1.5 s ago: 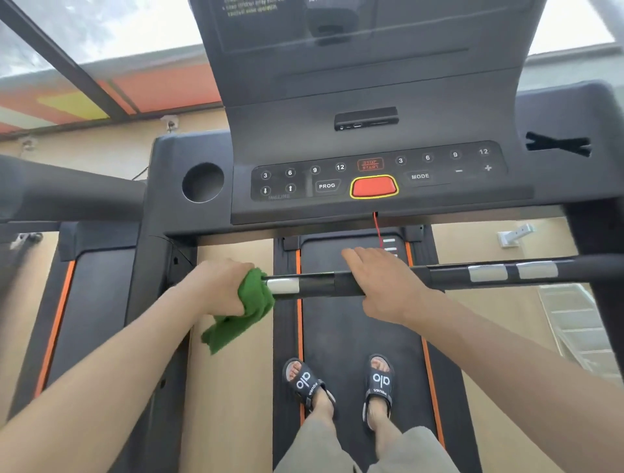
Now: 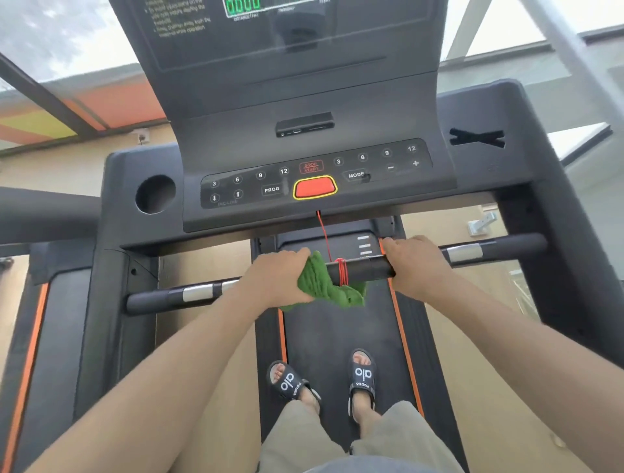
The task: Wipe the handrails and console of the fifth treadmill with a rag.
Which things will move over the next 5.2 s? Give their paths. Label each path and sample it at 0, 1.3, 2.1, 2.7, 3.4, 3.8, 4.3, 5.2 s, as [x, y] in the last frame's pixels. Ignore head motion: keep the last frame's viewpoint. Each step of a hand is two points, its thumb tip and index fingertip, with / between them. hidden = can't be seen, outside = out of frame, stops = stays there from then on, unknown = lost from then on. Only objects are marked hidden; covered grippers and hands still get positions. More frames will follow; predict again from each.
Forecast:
green rag: [322, 283] [415, 280] [453, 273] [512, 255] [542, 247] outside [505, 97] [497, 131]
left hand: [320, 293]/[301, 267] [402, 279]/[397, 255] [430, 259]/[445, 245] [543, 258]/[515, 252] [528, 217]/[531, 212] [600, 99]/[585, 49] [502, 121]/[498, 100] [499, 174]/[484, 153]
right hand: [396, 270]/[388, 252] [456, 263]/[445, 240] [534, 268]/[498, 232] [555, 267]/[568, 194] [581, 231]/[588, 181] outside [525, 138]/[512, 127] [529, 167]/[505, 156]

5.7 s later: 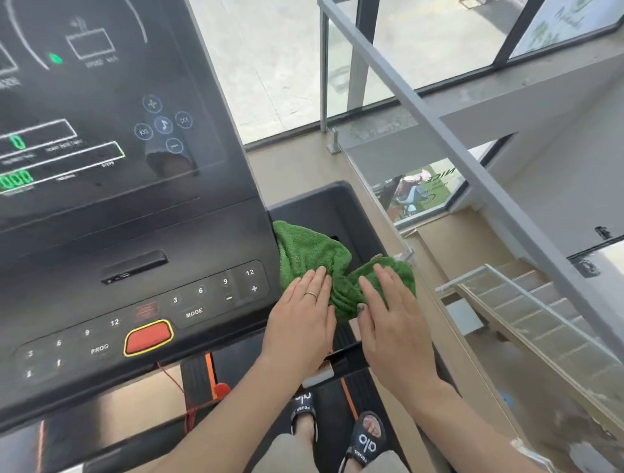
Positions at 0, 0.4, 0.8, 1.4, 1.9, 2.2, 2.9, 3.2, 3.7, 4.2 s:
green rag: [335, 265] [332, 258] [327, 212] [316, 204] [313, 210] [352, 236] [384, 290] [363, 252] [339, 252] [325, 245]
left hand: [330, 306]/[323, 279] [275, 244]/[289, 212] [262, 209]/[272, 174] [273, 218]/[270, 191] [280, 218]/[273, 189] [329, 236]/[327, 206] [340, 236]/[333, 213] [338, 232]/[335, 210] [322, 332]/[318, 344] [317, 335]/[316, 350]
right hand: [367, 305]/[366, 279] [305, 286]/[312, 258] [286, 233]/[286, 208] [302, 216]/[301, 189] [318, 200]/[313, 177] [368, 260]/[376, 233] [415, 291]/[399, 297] [383, 228]/[367, 236] [350, 240]/[349, 223] [312, 284]/[308, 272]

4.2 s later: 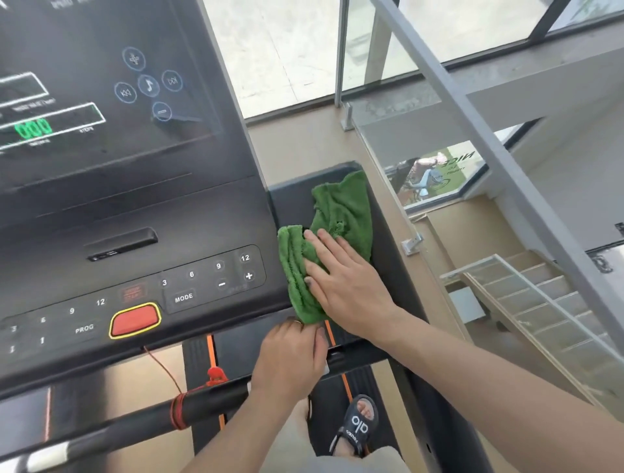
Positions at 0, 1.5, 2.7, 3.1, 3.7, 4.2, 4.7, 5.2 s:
green rag: [329, 234] [425, 399] [392, 304] [410, 344] [446, 387] [420, 319] [428, 398] outside
left hand: [314, 330]/[313, 345] [323, 336]/[311, 352] [314, 333]/[307, 351] [313, 334]/[304, 351] [316, 333]/[307, 348] [312, 333]/[305, 350] [315, 334]/[307, 348] [426, 439]/[429, 471]
right hand: [311, 275]/[308, 261] [466, 409]/[453, 405] [342, 327]/[381, 341] [417, 372]/[419, 331] [451, 386]/[434, 376] [396, 422]/[375, 375] [428, 438]/[426, 423] outside

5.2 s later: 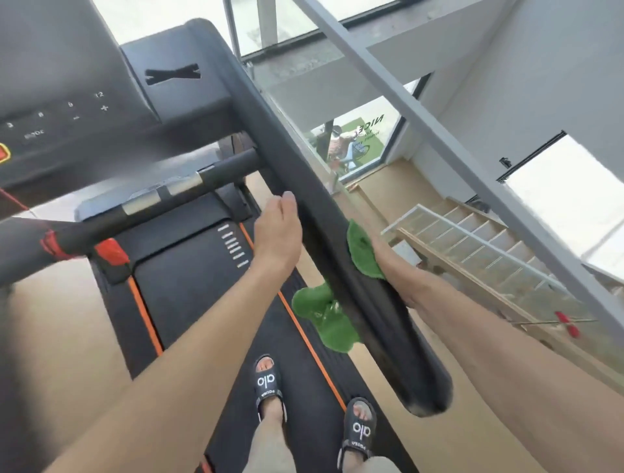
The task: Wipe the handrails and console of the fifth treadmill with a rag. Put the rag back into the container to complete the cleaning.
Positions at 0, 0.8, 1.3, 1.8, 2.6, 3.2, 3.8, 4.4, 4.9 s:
green rag: [331, 314] [377, 318] [354, 250] [397, 300] [406, 411] [402, 338] [346, 265] [474, 412] [354, 460]
left hand: [284, 195]/[291, 218] [323, 209]/[317, 225] [319, 208]/[313, 224] [318, 208]/[315, 224] [318, 209]/[314, 225] [321, 210]/[316, 228] [324, 207]/[311, 225] [320, 291]/[321, 293] [320, 386]/[357, 382]
right hand: [360, 216]/[342, 236] [405, 395]/[388, 365] [348, 335]/[334, 294] [395, 287]/[374, 291] [426, 353]/[391, 364] [400, 381]/[381, 346] [353, 250]/[340, 225] [438, 379]/[438, 392] [386, 409]/[313, 440]

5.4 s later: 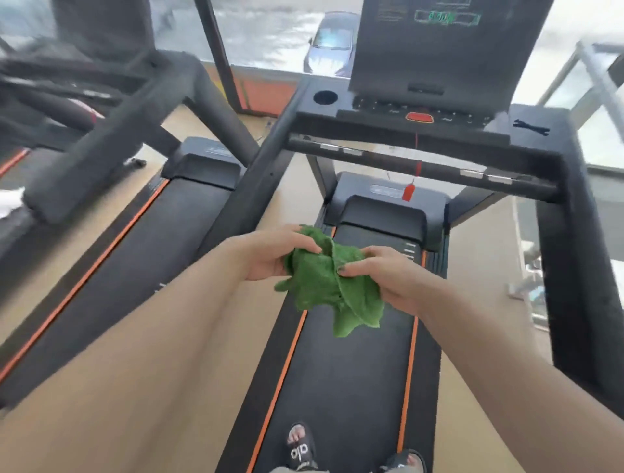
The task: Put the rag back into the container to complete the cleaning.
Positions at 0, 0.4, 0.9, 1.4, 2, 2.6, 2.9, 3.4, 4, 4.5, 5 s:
green rag: [330, 280] [227, 261] [200, 230] [155, 218] [156, 179] [208, 193] [232, 164] [262, 107] [276, 53] [249, 27] [208, 15]
left hand: [318, 251]/[329, 247] [208, 251]/[219, 231] [172, 210]/[174, 195] [108, 204]/[114, 182] [131, 160]/[133, 159] [194, 187]/[193, 183] [224, 152]/[214, 158] [263, 94]/[260, 102] [274, 47]/[277, 48] [243, 21]/[246, 20] [204, 13]/[192, 12]
right hand: [341, 275]/[340, 268] [272, 238]/[265, 236] [220, 232]/[233, 219] [204, 178]/[200, 184] [185, 170]/[208, 160] [236, 192]/[235, 191] [248, 161]/[250, 161] [270, 92]/[269, 102] [281, 44]/[278, 49] [254, 25]/[254, 31] [206, 9]/[206, 10]

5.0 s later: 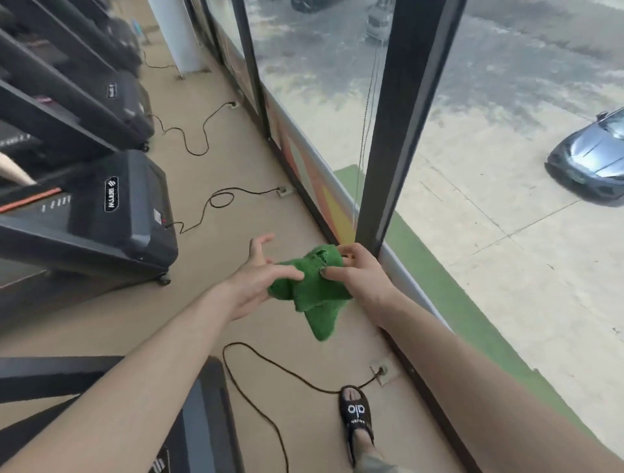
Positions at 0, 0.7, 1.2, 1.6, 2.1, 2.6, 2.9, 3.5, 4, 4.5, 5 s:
green rag: [316, 286] [199, 123] [177, 51] [152, 12] outside outside outside outside outside outside outside
left hand: [303, 277]/[280, 237] [189, 124]/[191, 122] [167, 43]/[169, 46] [145, 2]/[145, 11] outside outside outside outside outside outside outside
right hand: [319, 271]/[331, 252] [210, 116]/[209, 111] [176, 39]/[183, 47] [152, 5]/[158, 11] outside outside outside outside outside outside outside

